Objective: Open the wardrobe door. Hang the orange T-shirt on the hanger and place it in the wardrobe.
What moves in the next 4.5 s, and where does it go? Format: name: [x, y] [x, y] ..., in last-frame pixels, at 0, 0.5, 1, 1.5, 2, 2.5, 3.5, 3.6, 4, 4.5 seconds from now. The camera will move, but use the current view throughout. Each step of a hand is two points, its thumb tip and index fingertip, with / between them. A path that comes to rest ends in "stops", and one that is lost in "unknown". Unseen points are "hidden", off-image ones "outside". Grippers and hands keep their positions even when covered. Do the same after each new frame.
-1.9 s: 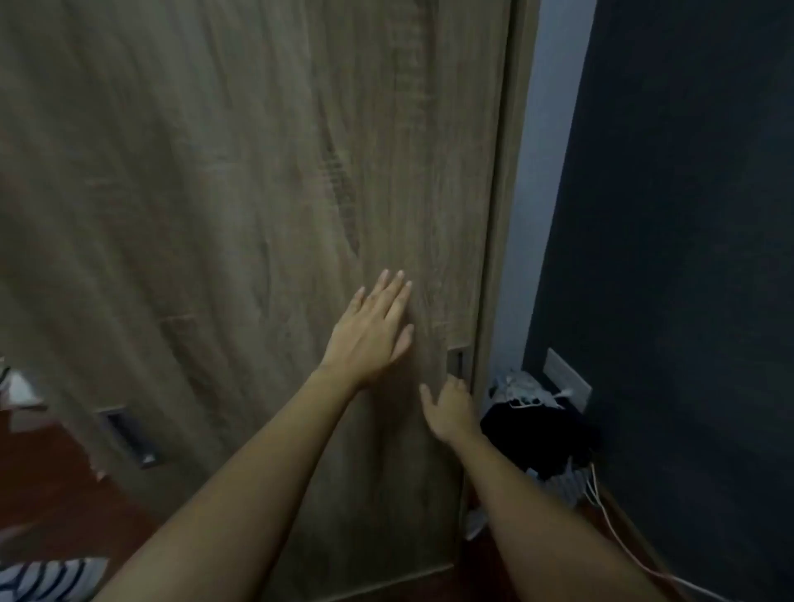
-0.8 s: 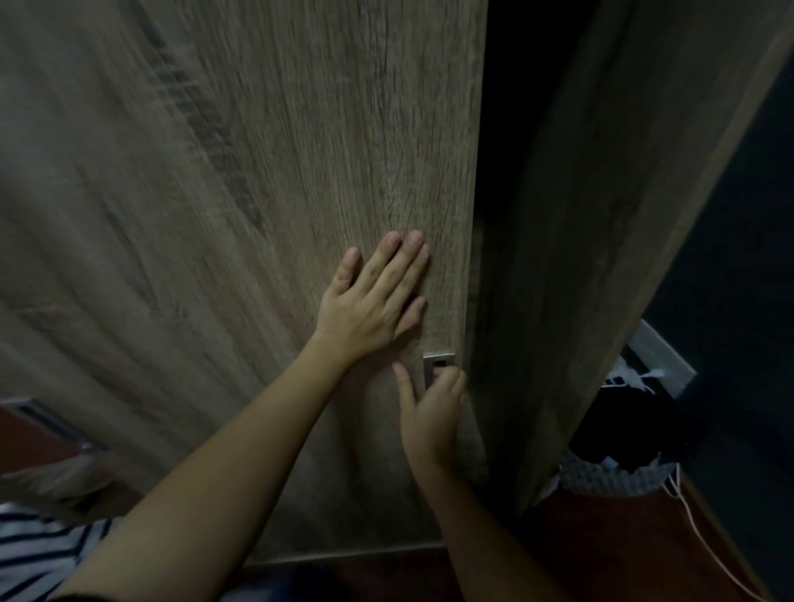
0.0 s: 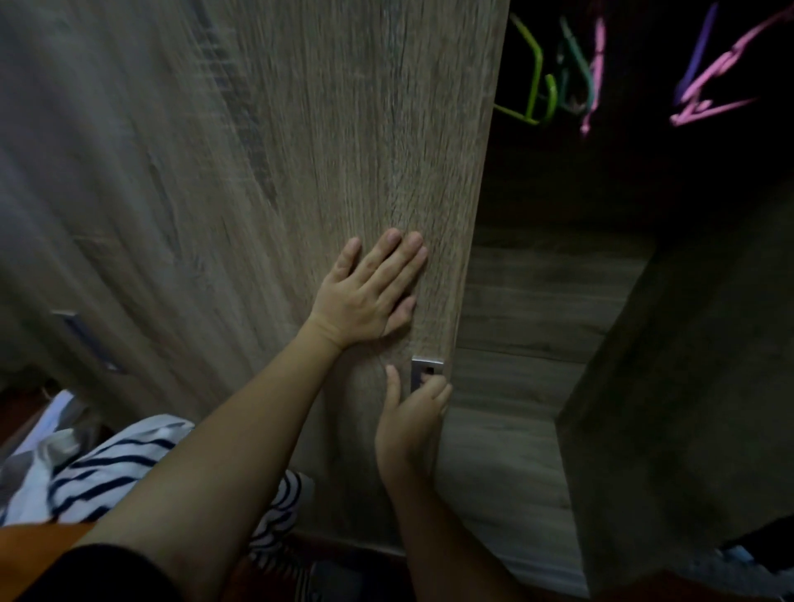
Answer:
wooden sliding wardrobe door: [254, 236] [188, 231] [197, 233] [123, 133] stops
orange T-shirt: [31, 552] [31, 552] [31, 552] [31, 552] outside hidden outside outside outside outside
left hand: [412, 291]/[422, 242] [333, 284]/[333, 235] [330, 280]/[331, 228] outside outside outside [343, 285]/[364, 280] [381, 268]/[404, 259] [482, 260]/[574, 286] [472, 252]/[506, 233]

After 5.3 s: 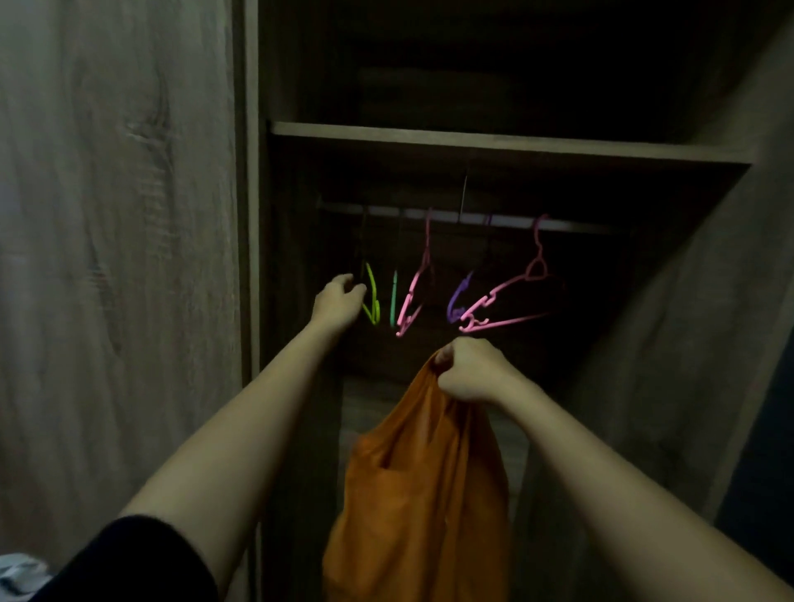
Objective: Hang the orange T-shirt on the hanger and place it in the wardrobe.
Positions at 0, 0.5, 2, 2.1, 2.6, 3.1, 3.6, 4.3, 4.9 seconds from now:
orange T-shirt: [422, 503] [447, 442] [409, 536] [414, 534] [389, 554] [446, 560] [492, 558] [420, 598] [430, 599]
lime green plastic hanger: [371, 293] [366, 263] [265, 401] [272, 398] [347, 407] [367, 376] [462, 356] [459, 404] [439, 399]
left hand: [363, 283]/[349, 272] [372, 263]/[367, 257] [126, 453]/[152, 448] [140, 447]/[170, 436] [270, 460]/[284, 440] [425, 445]/[410, 415] [364, 490]/[368, 501] [358, 416]/[351, 400] [382, 396]/[366, 389]
right hand: [446, 380]/[433, 370] [454, 373]/[443, 352] [451, 412]/[446, 366] [454, 410]/[450, 362] [370, 385]/[379, 347] [395, 342]/[407, 337] [493, 323]/[492, 315] [492, 373]/[486, 385] [469, 373]/[464, 384]

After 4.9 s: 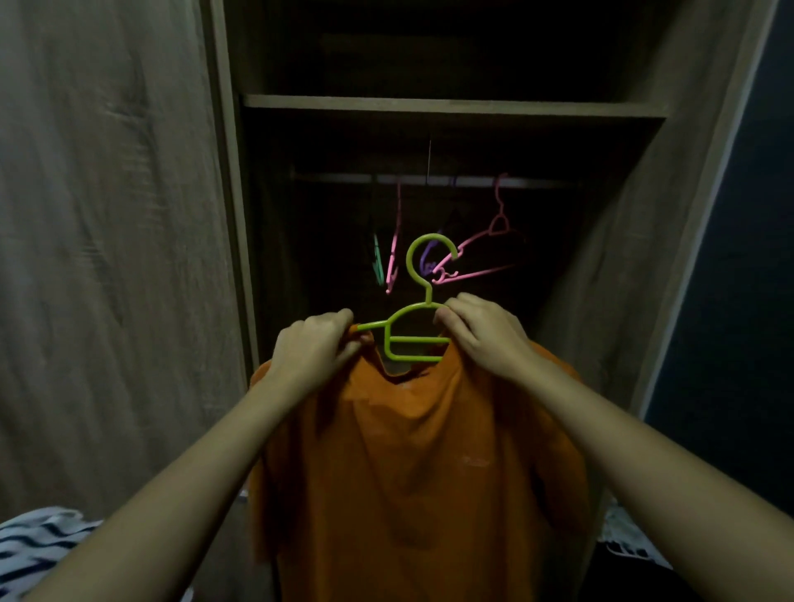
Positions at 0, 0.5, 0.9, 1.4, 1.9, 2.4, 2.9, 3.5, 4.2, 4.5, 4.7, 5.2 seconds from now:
orange T-shirt: [416, 478] [388, 464] [372, 442] [360, 431] [353, 442] [339, 457] [315, 489] [257, 513] [309, 447] [325, 341] [334, 339] [346, 316]
lime green plastic hanger: [416, 335] [398, 326] [352, 299] [336, 284] [340, 293] [343, 301] [321, 317] [294, 333] [317, 248] [326, 220] [326, 208] [326, 199]
left hand: [367, 335]/[353, 331] [353, 330]/[333, 328] [293, 304]/[298, 301] [280, 289]/[277, 290] [279, 293]/[277, 300] [273, 299]/[278, 302] [203, 321]/[238, 312] [213, 347]/[218, 351] [306, 347]/[293, 285] [343, 307]/[320, 257] [348, 282]/[332, 243] [359, 259]/[338, 232]
right hand: [438, 309]/[436, 321] [476, 325]/[462, 312] [488, 352]/[493, 327] [489, 317]/[488, 321] [495, 278]/[487, 284] [434, 307]/[422, 303] [406, 308]/[397, 323] [304, 342]/[297, 331] [303, 270]/[319, 260] [321, 243]/[327, 235] [323, 223]/[315, 223] [323, 228]/[325, 231]

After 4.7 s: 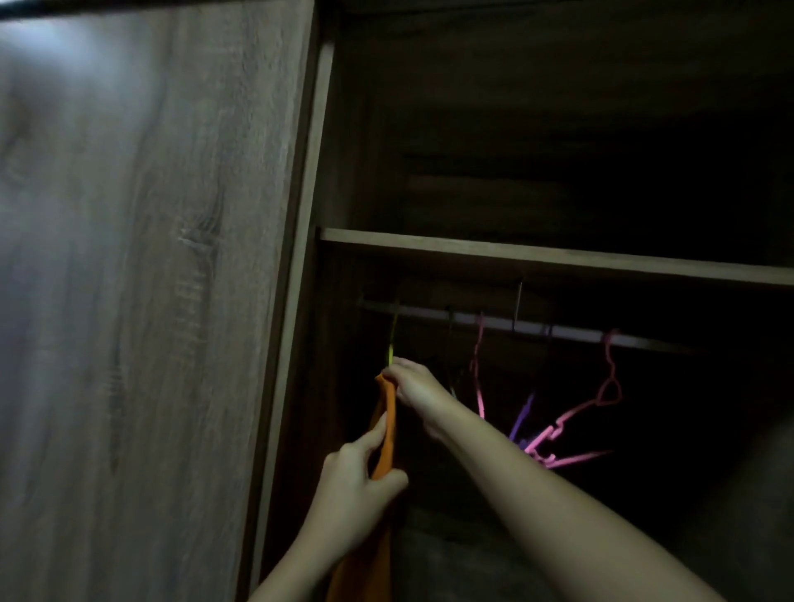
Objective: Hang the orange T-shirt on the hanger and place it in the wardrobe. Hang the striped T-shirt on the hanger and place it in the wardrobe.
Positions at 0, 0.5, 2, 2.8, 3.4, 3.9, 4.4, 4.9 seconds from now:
orange T-shirt: [372, 546] [386, 510] outside stops
lime green plastic hanger: [391, 354] [391, 335] hidden hidden hidden hidden hidden hidden
left hand: [406, 469]/[392, 403] [422, 420]/[400, 377] outside outside outside outside outside outside
right hand: [384, 369]/[374, 366] [383, 367]/[384, 371] outside outside outside outside outside outside

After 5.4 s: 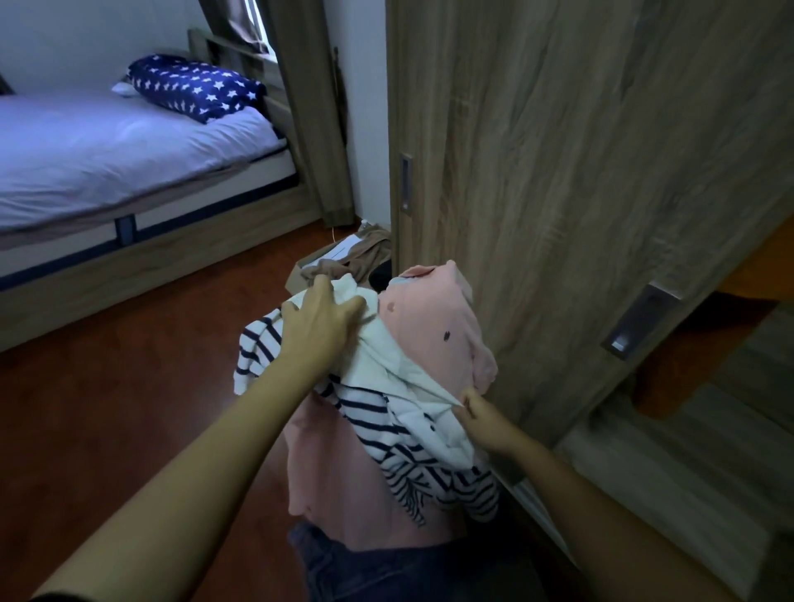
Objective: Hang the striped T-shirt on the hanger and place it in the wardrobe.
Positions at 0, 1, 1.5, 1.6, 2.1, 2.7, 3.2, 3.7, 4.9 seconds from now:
white and navy striped T-shirt: [385, 403] [686, 376] outside outside outside outside outside outside outside
left hand: [355, 317]/[350, 302] [546, 10]/outside [712, 217]/[727, 215] [747, 238]/[778, 247] outside outside outside outside outside
right hand: [453, 407]/[462, 414] outside unknown

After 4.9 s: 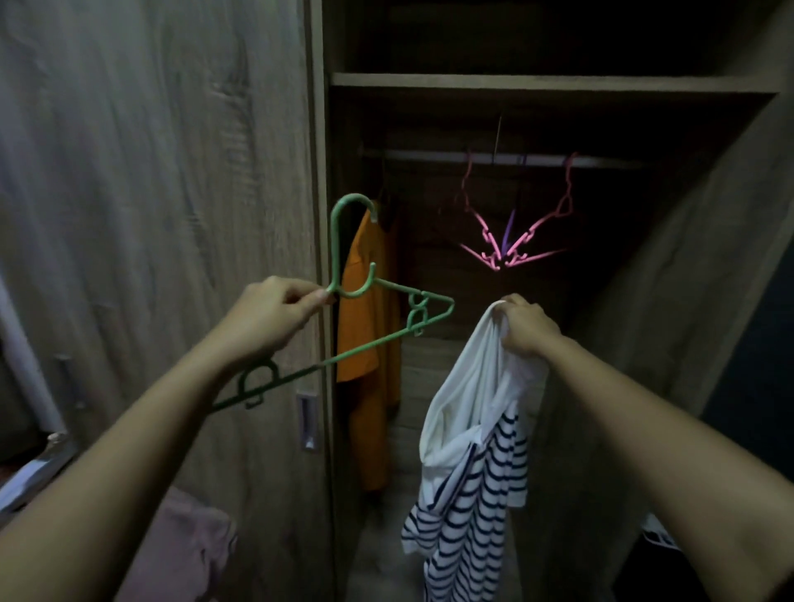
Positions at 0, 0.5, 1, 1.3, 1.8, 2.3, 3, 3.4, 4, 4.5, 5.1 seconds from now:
white and navy striped T-shirt: [474, 459] [454, 448] [522, 445] [544, 447] [534, 435] [507, 432] [480, 441] [503, 434] [470, 426] [390, 407] [431, 304]
mint green plastic hanger: [341, 317] [395, 332] [433, 258] [526, 277] [546, 309] [521, 284] [500, 297] [514, 262] [482, 268] [435, 264] [428, 188]
left hand: [328, 287]/[335, 301] [382, 324]/[394, 342] [449, 414]/[457, 377] [399, 395]/[430, 368] [405, 317]/[423, 305] [464, 305]/[447, 273] [438, 309]/[441, 289] [409, 284]/[404, 249] [396, 305]/[400, 292] [395, 295]/[374, 308] [439, 253]/[431, 210]
right hand: [508, 336]/[491, 315] [454, 321]/[428, 287] [490, 221]/[500, 237] [584, 243]/[599, 262] [604, 287]/[614, 296] [585, 271]/[574, 274] [587, 330]/[583, 300] [607, 276]/[606, 270] [559, 272]/[555, 269] [427, 251]/[411, 275] [421, 202]/[413, 201]

